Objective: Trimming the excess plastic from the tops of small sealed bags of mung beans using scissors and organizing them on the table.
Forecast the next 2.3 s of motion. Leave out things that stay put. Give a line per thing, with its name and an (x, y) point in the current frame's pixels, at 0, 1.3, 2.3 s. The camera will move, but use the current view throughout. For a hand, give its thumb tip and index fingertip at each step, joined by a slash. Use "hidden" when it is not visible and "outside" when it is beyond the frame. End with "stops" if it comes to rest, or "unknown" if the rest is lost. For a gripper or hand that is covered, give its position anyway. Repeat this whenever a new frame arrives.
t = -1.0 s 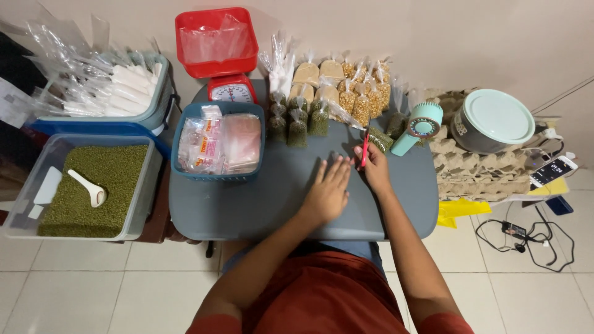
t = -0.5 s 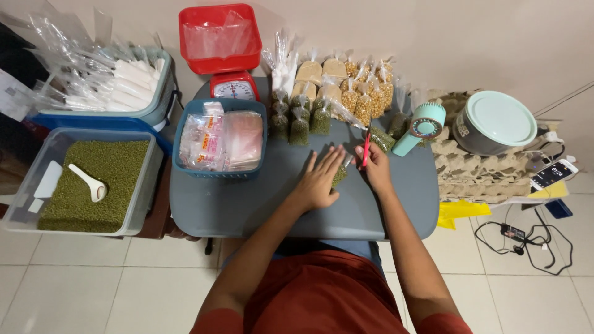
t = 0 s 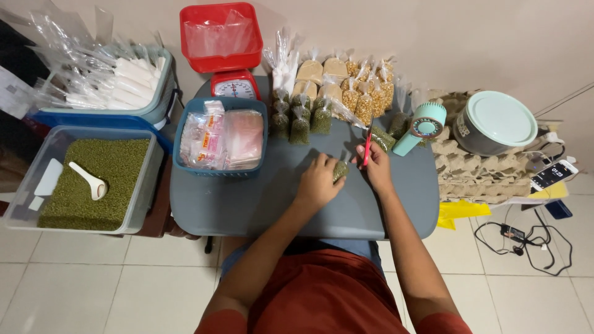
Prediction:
small bag of mung beans: (338, 171) hidden (331, 160)
left hand: (345, 182)/(336, 163) (349, 175)/(342, 152) (342, 165)/(335, 145)

